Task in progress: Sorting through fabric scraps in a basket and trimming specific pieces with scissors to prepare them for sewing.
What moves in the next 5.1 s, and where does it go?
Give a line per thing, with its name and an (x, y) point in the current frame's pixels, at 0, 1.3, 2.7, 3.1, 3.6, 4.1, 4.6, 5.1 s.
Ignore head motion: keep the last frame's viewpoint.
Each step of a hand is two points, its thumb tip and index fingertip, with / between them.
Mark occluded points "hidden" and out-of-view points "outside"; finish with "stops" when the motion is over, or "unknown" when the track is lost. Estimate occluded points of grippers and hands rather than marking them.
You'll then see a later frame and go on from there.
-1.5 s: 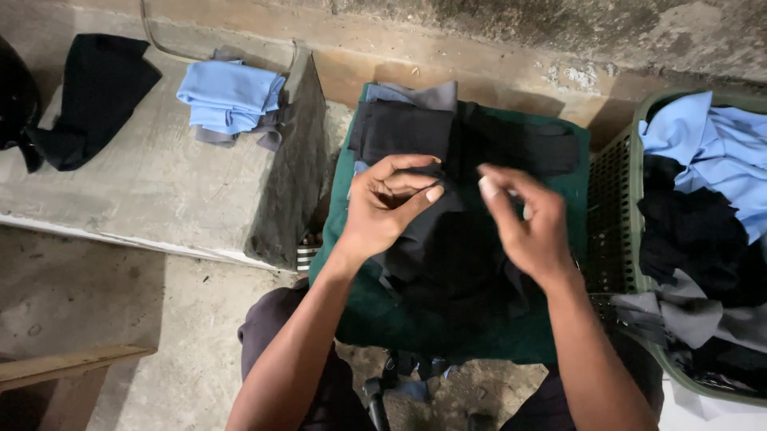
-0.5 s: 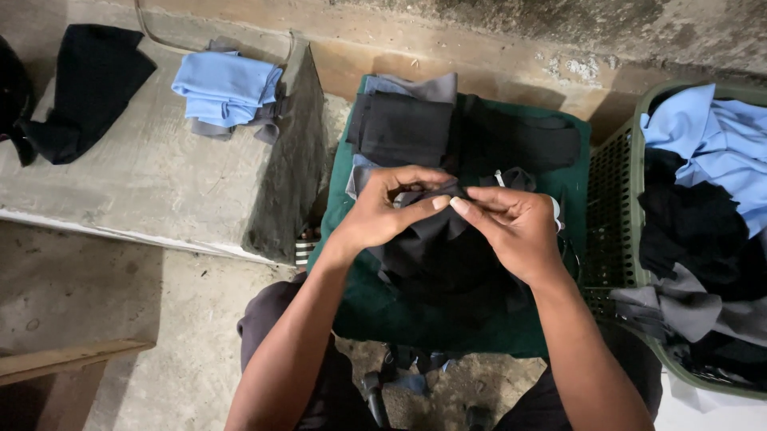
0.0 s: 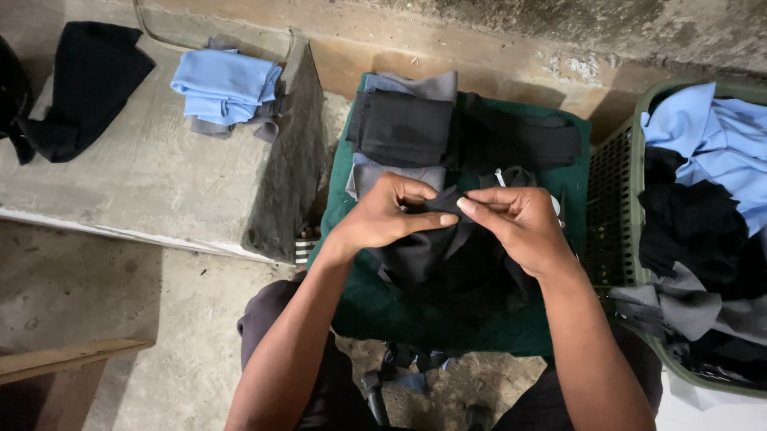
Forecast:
black-handled scissors: (567, 247) (567, 247) (567, 247) (564, 246) (561, 245) (596, 247) (534, 285) (498, 291)
left hand: (448, 223)/(442, 221) (452, 216)/(451, 222) (448, 222)/(437, 234) (443, 213)/(432, 224) (441, 198)/(430, 212) (441, 199)/(392, 210) (444, 204)/(391, 209) (449, 214)/(394, 210)
right hand: (464, 207)/(464, 197) (456, 218)/(461, 212) (459, 202)/(459, 205) (506, 196)/(504, 189) (542, 267)/(573, 252) (582, 270)/(590, 263) (551, 318)/(510, 324) (529, 300)/(477, 330)

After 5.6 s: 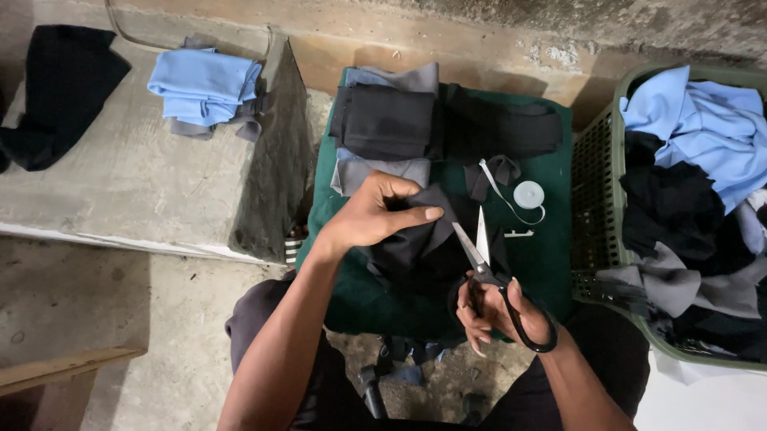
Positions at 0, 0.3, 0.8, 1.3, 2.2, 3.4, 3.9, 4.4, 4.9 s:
tapered black fabric piece: (417, 235) (422, 238) (425, 240) (428, 243) (427, 243) (429, 245) stops
left hand: (440, 210)/(385, 205) (435, 214)/(419, 228) (441, 217)/(425, 230) (446, 225)/(434, 235) (441, 223)/(433, 230) (442, 227)/(431, 235) (449, 233)/(441, 238) stops
right hand: (513, 281)/(463, 312) (516, 281)/(455, 304) (515, 282)/(460, 302) (513, 282)/(461, 301) (493, 278)/(468, 307) (499, 269)/(477, 309) (498, 268)/(475, 308) (491, 267)/(481, 312) (483, 268)/(483, 314)

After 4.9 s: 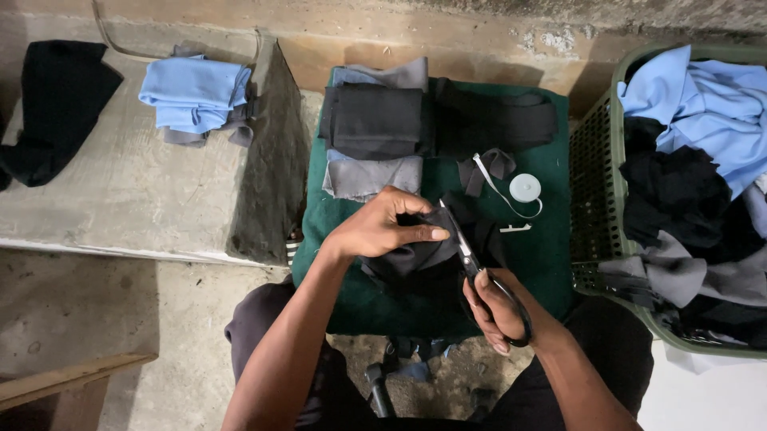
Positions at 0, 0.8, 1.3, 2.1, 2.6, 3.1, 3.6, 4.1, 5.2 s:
tapered black fabric piece: (422, 249) (417, 235) (416, 228) (384, 221) (329, 273) (392, 338) (422, 372) (430, 340) (370, 216)
black fabric strip: hidden hidden hidden (474, 167) (498, 190) (490, 198) stops
black-handled scissors: (469, 260) (562, 218) (542, 209) stops
left hand: (439, 234)/(433, 239) (428, 209)/(417, 227) (417, 190)/(398, 225) (374, 179)/(379, 209) (316, 205)/(341, 220) (421, 310)/(449, 296) (423, 347)/(449, 336) (399, 412)/(401, 344) (288, 208)/(327, 241)
right hand: (476, 265)/(478, 312) (546, 211)/(560, 249) (532, 228)/(551, 232) (503, 152)/(508, 162) (524, 148)/(529, 148) (404, 315)/(412, 303) (457, 327)/(456, 340) (514, 289)/(509, 289) (474, 314)/(438, 333)

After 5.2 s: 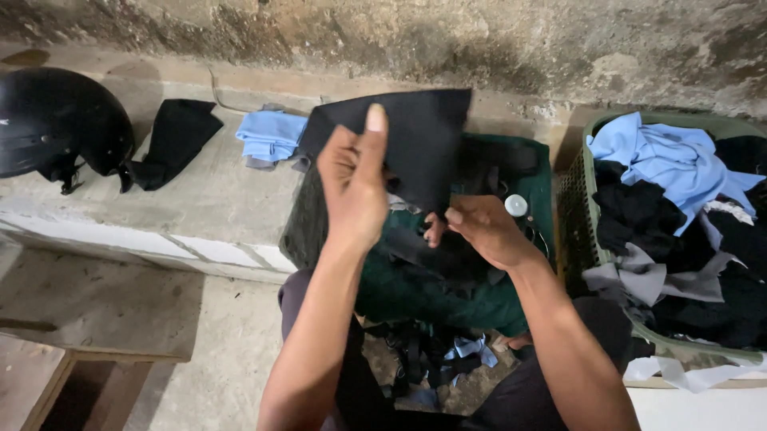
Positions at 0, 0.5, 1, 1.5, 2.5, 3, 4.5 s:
tapered black fabric piece: (401, 141) (351, 196) (360, 199) (366, 215) (392, 206) (391, 209) (373, 185)
left hand: (366, 127)/(380, 149) (339, 174)/(355, 167) (336, 200)/(327, 195) (325, 213)/(337, 219) (368, 207)/(373, 218) (363, 207)/(372, 210) (360, 181)/(371, 202)
right hand: (456, 210)/(436, 231) (441, 211)/(438, 215) (477, 216)/(478, 224) (472, 234)/(470, 235) (463, 230)/(461, 239) (468, 223)/(475, 245) (529, 239)/(549, 232)

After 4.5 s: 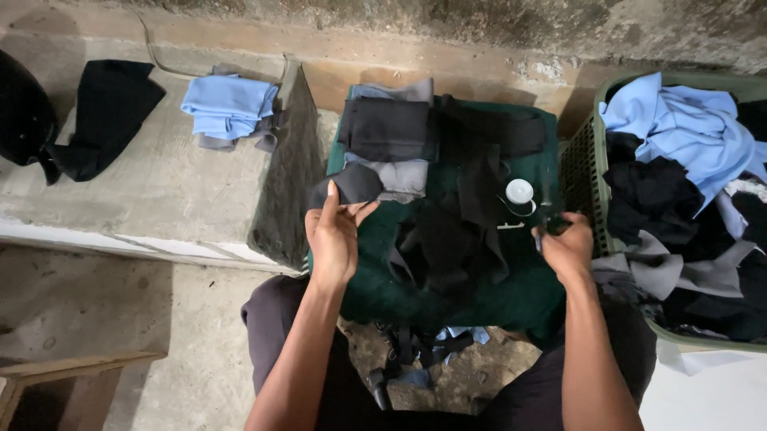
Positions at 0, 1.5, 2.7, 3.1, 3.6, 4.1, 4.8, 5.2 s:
tapered black fabric piece: (354, 187) (393, 148) (396, 170) (411, 176) (414, 158) (444, 181) (442, 203) (438, 216)
black-handled scissors: (548, 213) (444, 246) (534, 216) (528, 217) (514, 221) stops
white round tape measure: (519, 192) (519, 192) (519, 192) (519, 187) (522, 198) (491, 219) (524, 254) (549, 251)
left hand: (336, 183)/(352, 209) (380, 140)/(414, 151) (410, 163)/(410, 169) (425, 164)/(421, 206) (444, 172)/(405, 214) (459, 204)/(452, 206) (389, 175)/(393, 170) (393, 211)/(397, 217)
right hand: (533, 230)/(555, 219) (438, 247)/(417, 255) (519, 220)/(536, 224) (508, 196)/(508, 196) (550, 157)/(547, 161) (501, 188)/(499, 193) (514, 215)/(508, 215) (512, 226)/(512, 226)

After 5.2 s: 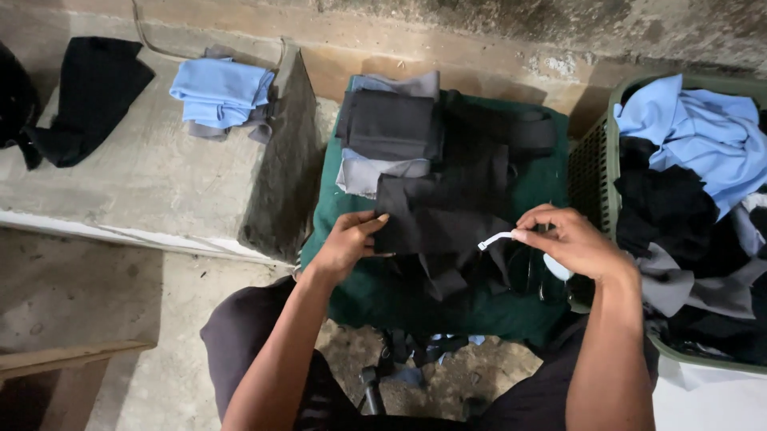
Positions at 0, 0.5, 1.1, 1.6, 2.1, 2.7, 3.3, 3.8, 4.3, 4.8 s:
tapered black fabric piece: (441, 221) (432, 211) stops
white round tape measure: (558, 265) (463, 268) (453, 263) (462, 258) (462, 259) (460, 259) (460, 258) (461, 260) (463, 260) (473, 265)
left hand: (394, 214)/(397, 220) (385, 213)/(385, 217) (403, 233)/(414, 224) (377, 229)/(379, 222) (379, 233)/(383, 237) (381, 237)/(383, 237) (376, 233)/(382, 231) (380, 237)/(385, 231) (380, 240)/(387, 232) (358, 236)/(370, 227)
right hand: (519, 234)/(519, 233) (455, 235)/(447, 238) (450, 234)/(443, 238) (448, 240)/(443, 236) (447, 238)/(441, 239) (444, 238)/(439, 242) (445, 238)/(441, 242) (446, 241)/(442, 243) (449, 250)/(448, 247) (442, 245)/(450, 257)

